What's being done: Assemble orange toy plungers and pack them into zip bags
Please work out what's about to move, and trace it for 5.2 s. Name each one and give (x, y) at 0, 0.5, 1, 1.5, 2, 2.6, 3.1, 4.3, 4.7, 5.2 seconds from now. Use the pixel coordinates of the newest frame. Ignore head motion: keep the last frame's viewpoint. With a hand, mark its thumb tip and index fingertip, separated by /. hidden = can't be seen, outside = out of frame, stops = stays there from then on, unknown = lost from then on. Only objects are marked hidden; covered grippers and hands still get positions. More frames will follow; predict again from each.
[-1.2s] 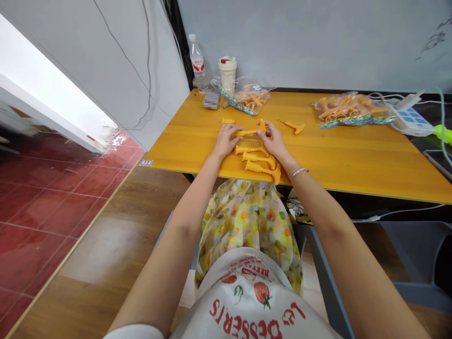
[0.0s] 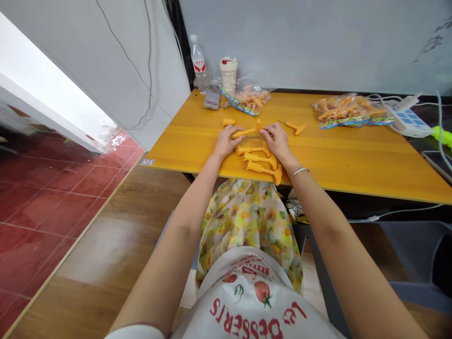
right hand: (261, 129)/(259, 133) (258, 132)/(258, 135) (264, 127)/(261, 125) (264, 126)/(261, 135) (257, 134)/(255, 132) (263, 127)/(258, 128) (264, 133)/(258, 120) (260, 128)/(260, 123) (260, 131)/(255, 125) (256, 136)/(254, 132)

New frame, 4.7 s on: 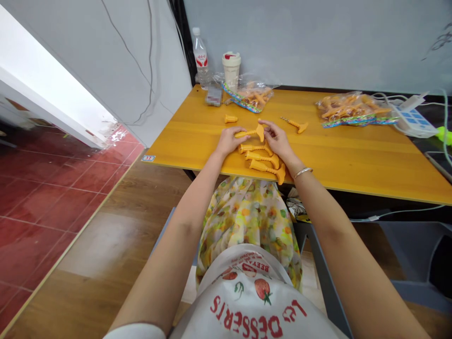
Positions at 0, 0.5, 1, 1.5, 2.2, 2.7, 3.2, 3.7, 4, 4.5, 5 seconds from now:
orange T-handle toy plunger: (268, 169) (268, 169) (268, 169) (268, 169) (268, 169) (268, 169) (262, 158) (261, 149) stops
orange T-handle toy plunger: (263, 157) (263, 157) (263, 157) (263, 157) (263, 157) (263, 157) (255, 148) (259, 140) stops
orange T-handle toy plunger: (251, 133) (251, 133) (251, 134) (251, 134) (252, 134) (249, 130) (259, 126) stops
orange plunger sleeve: (231, 119) (231, 119) (231, 119) (231, 119) (231, 119) (231, 119) (231, 119) (231, 122) (234, 122) (240, 129) (240, 133)
orange T-handle with metal screw: (297, 125) (297, 125) (297, 125) (297, 125) (297, 125) (297, 125) (297, 125) (294, 121) (291, 128) (280, 122) (268, 127)
left hand: (248, 137)/(247, 133) (248, 138)/(247, 133) (249, 138)/(248, 133) (249, 137)/(248, 133) (250, 137)/(248, 133) (244, 136)/(242, 131) (250, 127)/(248, 125) (231, 125)/(231, 121) (236, 125)/(234, 119) (242, 135)/(241, 126) (245, 135)/(245, 131)
right hand: (262, 128)/(257, 122) (258, 134)/(257, 129) (257, 130)/(263, 141) (256, 128)/(262, 142) (257, 128)/(262, 142) (275, 131)/(270, 131) (255, 162)/(251, 149) (288, 126)/(291, 116) (291, 133)/(290, 131) (275, 128)/(269, 121) (267, 132)/(261, 126)

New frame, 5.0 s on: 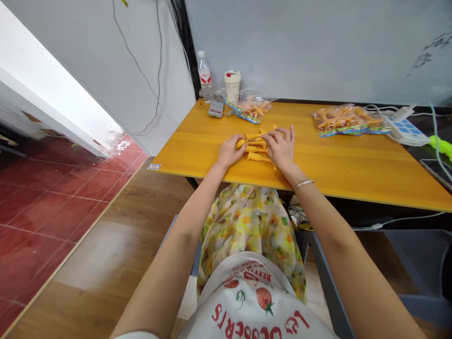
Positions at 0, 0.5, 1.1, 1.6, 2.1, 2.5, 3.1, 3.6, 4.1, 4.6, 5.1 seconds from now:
orange T-handle with metal screw: (267, 137) (260, 141) (261, 143) (260, 144) stops
right hand: (266, 142)/(260, 136) (263, 146)/(257, 135) (271, 141)/(263, 132) (267, 142)/(263, 145) (264, 145)/(259, 139) (267, 142)/(262, 142) (259, 146)/(259, 147) (263, 146)/(256, 140) (266, 143)/(261, 141) (256, 150)/(256, 144) (256, 153)/(255, 141)

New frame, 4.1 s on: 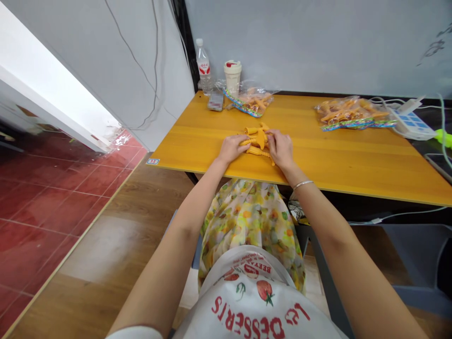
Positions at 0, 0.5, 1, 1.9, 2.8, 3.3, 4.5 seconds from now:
right hand: (268, 137)/(262, 135) (258, 144)/(257, 138) (258, 147)/(256, 135) (260, 145)/(257, 143) (269, 138)/(263, 133) (261, 143)/(264, 126) (262, 143)/(261, 136)

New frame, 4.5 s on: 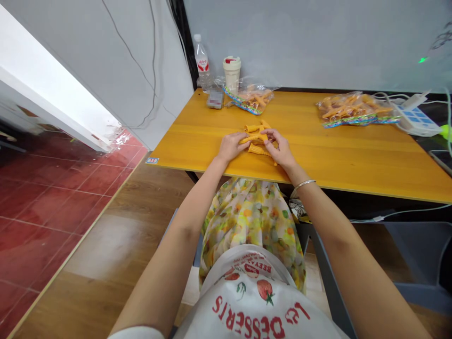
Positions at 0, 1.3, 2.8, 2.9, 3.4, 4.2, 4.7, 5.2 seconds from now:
orange plunger sleeve: (246, 139) (244, 140) (225, 130) (225, 132) (222, 138) (227, 131) (229, 128) (243, 124)
orange T-handle with metal screw: (261, 137) (260, 135) (234, 120) (232, 124) (234, 128) (234, 128) (238, 122) (256, 121)
left hand: (249, 142)/(249, 138) (248, 141)/(249, 138) (227, 129)/(225, 128) (227, 131)/(225, 131) (300, 193)/(319, 187) (246, 145)/(238, 124) (233, 123)/(233, 119) (241, 101)/(240, 110)
right hand: (262, 141)/(261, 134) (263, 138)/(260, 131) (272, 132)/(269, 123) (271, 132)/(269, 123) (248, 141)/(244, 138) (290, 147)/(288, 139) (281, 136)/(281, 130) (274, 127)/(272, 122)

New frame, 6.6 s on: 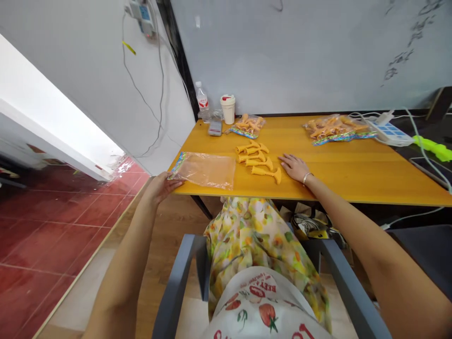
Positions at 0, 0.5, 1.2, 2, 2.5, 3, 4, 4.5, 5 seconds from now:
orange T-handle toy plunger: (267, 173) (265, 175) (256, 179) (253, 185) (226, 181) (217, 193) (223, 189) stops
orange T-handle toy plunger: (260, 163) (260, 163) (260, 163) (260, 163) (260, 163) (260, 163) (260, 163) (270, 168) (272, 169)
clear zip bag with colorful header: (204, 170) (202, 175) (208, 177) (220, 182) (229, 179) (219, 190) (232, 182) stops
left hand: (173, 175)/(173, 174) (229, 177)/(225, 169) (225, 176)/(224, 179) (247, 181)/(248, 183) (264, 191)/(266, 194) (248, 166)/(252, 166) (214, 171)/(214, 173) stops
right hand: (281, 165)/(278, 159) (278, 176)/(274, 169) (263, 185)/(261, 185) (256, 180)/(258, 182) (244, 187)/(247, 184) unknown

